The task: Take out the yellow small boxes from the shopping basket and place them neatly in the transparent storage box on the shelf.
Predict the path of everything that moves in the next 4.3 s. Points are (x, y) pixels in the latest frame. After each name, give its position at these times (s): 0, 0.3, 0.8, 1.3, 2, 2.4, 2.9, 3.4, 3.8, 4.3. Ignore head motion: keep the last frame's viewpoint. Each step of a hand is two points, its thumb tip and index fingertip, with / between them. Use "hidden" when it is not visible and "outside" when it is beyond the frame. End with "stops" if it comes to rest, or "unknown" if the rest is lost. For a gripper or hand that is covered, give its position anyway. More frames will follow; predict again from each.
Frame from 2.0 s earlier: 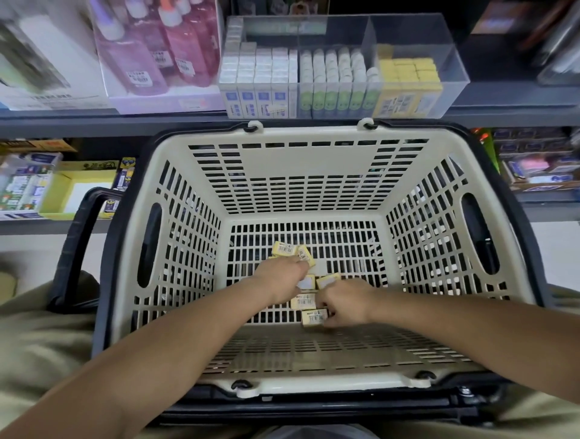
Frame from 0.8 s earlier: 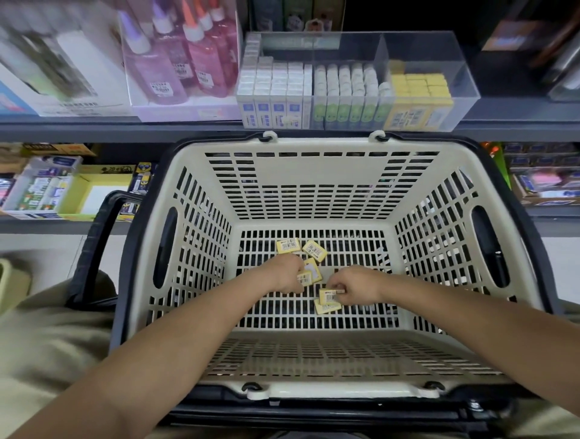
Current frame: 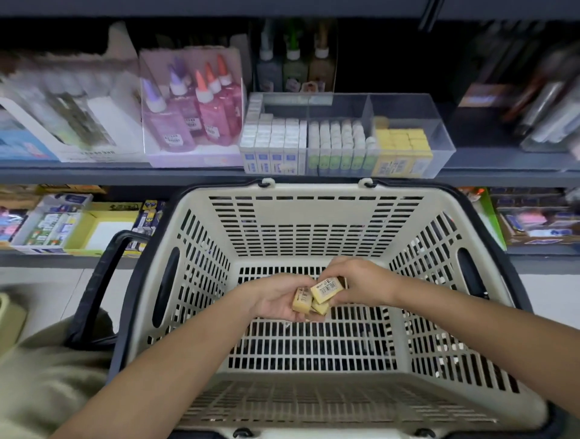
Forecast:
small yellow box: (326, 289) (342, 254) (388, 163) (392, 104) (380, 123) stops
small yellow box: (320, 306) (341, 264) (385, 153) (365, 101) (363, 90) (402, 69) (383, 103) hidden hidden hidden
small yellow box: (302, 300) (310, 267) (333, 190) (318, 152) (321, 137) (337, 130) (334, 118) (355, 117) (384, 94) (377, 111)
left hand: (325, 285)/(332, 293) (336, 247)/(345, 253) (359, 172)/(361, 161) (338, 132)/(340, 116) (345, 116)/(347, 105) (334, 114)/(350, 111) (337, 110)/(341, 95) (356, 114)/(346, 92) (348, 124)/(341, 110) (344, 143)/(326, 127)
right hand: (328, 300)/(313, 279) (343, 268)/(324, 244) (398, 151)/(395, 147) (401, 96)/(391, 92) (374, 84)/(367, 94) (407, 75)/(401, 71) (384, 106)/(374, 108) (365, 101)/(359, 105) (399, 93)/(394, 82) (384, 106)/(376, 105)

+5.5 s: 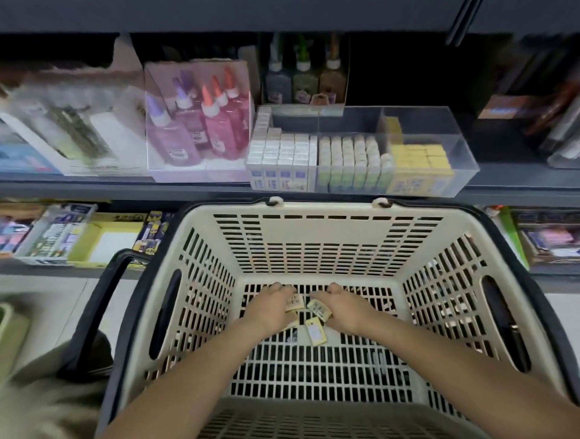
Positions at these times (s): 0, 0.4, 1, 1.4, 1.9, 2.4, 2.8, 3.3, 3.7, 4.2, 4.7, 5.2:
small yellow box: (319, 310) (315, 320) (316, 305) (338, 264) (411, 192) (438, 116) (412, 131) (414, 137) hidden hidden hidden hidden
small yellow box: (315, 331) (315, 331) (309, 318) (335, 287) (369, 201) (384, 168) (376, 167) (378, 163) (389, 149) (424, 117) (409, 134) (410, 134)
small yellow box: (295, 302) (289, 299) (290, 302) (309, 266) (337, 180) (354, 141) (347, 143) (348, 139) (354, 130) (366, 131) (358, 133) (379, 133)
left hand: (295, 312)/(294, 287) (291, 302)/(285, 299) (310, 294)/(310, 298) (329, 269)/(333, 264) (360, 179)/(356, 171) (371, 146)/(370, 140) (364, 147)/(361, 141) (367, 143)/(363, 138) (374, 131)/(368, 129) (375, 138)/(375, 118) (354, 137)/(362, 116) (376, 138)/(380, 122)
right hand: (324, 319)/(307, 292) (314, 338)/(310, 306) (310, 323)/(308, 299) (329, 291)/(327, 264) (386, 220)/(397, 190) (437, 119)/(429, 109) (421, 125)/(404, 129) (420, 124)/(407, 134) (395, 164)/(390, 138) (428, 119)/(435, 107) (414, 131)/(406, 134) (380, 121)/(374, 119)

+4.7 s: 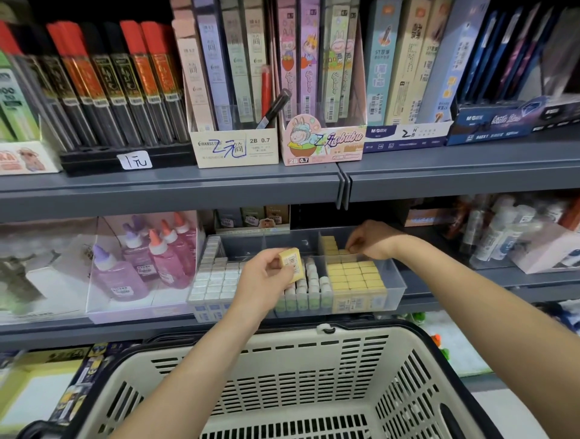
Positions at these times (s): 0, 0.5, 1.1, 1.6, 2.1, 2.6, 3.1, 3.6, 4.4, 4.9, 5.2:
small yellow box: (292, 264) (310, 264) (344, 242) (347, 245) (345, 244) (345, 246) stops
small yellow box: outside outside outside outside outside outside outside (273, 422) (353, 273) (344, 242) (344, 245)
left hand: (290, 266)/(293, 250) (310, 266)/(309, 254) (270, 266)/(275, 260) (269, 271)/(274, 267) (271, 278)/(278, 272) (271, 363)/(276, 359) outside (279, 419)/(281, 415) (319, 277)/(320, 270) (315, 288)/(295, 257) (316, 288)/(296, 257)
right hand: (349, 248)/(344, 250) (309, 254)/(304, 253) (350, 237)/(343, 238) (345, 241)/(337, 241) (352, 244)/(345, 247) (328, 290)/(322, 291) outside (278, 413)/(283, 406) (357, 262)/(355, 258) (349, 234)/(340, 235) (350, 240)/(345, 247)

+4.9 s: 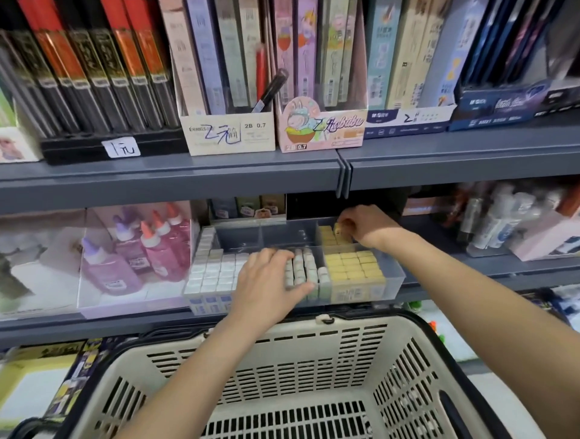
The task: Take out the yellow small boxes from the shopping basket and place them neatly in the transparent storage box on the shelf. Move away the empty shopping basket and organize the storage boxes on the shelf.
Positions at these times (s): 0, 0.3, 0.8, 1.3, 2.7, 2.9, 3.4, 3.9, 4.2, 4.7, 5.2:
beige shopping basket: (290, 407) (290, 407) (290, 407) outside (556, 394) outside outside outside outside (529, 391) (529, 391)
left hand: (314, 278)/(293, 247) (315, 279)/(294, 248) (225, 356)/(224, 320) outside (332, 332)/(345, 353) (517, 293)/(498, 275) outside (502, 426)/(484, 400) (511, 420)/(496, 395) outside/(393, 427) outside
right hand: (347, 223)/(338, 224) (348, 229)/(343, 236) (366, 308)/(361, 290) outside/(481, 430) outside unknown

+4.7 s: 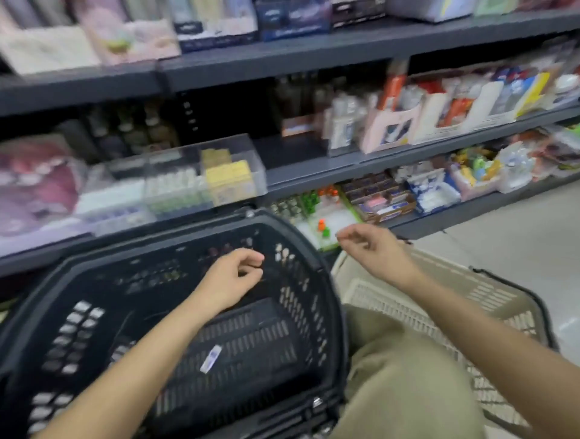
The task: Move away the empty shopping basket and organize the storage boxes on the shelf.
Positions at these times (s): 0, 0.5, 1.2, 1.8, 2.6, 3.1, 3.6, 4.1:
small white and blue box: (210, 358) (210, 358) (198, 343) (137, 237) (107, 175) (116, 177) (101, 176) (101, 176)
transparent storage box: (170, 188) (170, 188) (170, 188) (170, 188) (170, 188) (170, 188) (170, 188) (187, 182)
left hand: (253, 276)/(256, 266) (192, 346)/(192, 341) (199, 353)/(200, 351) (142, 238)/(141, 245) (115, 200)/(78, 182) (116, 206)/(80, 183) (102, 215)/(78, 198) (106, 218)/(95, 204)
right hand: (332, 245)/(326, 241) (215, 343)/(214, 342) (205, 347)/(198, 339) (145, 234)/(137, 229) (102, 170)/(113, 180) (93, 185)/(118, 179) (160, 190)/(162, 164) (254, 180)/(269, 182)

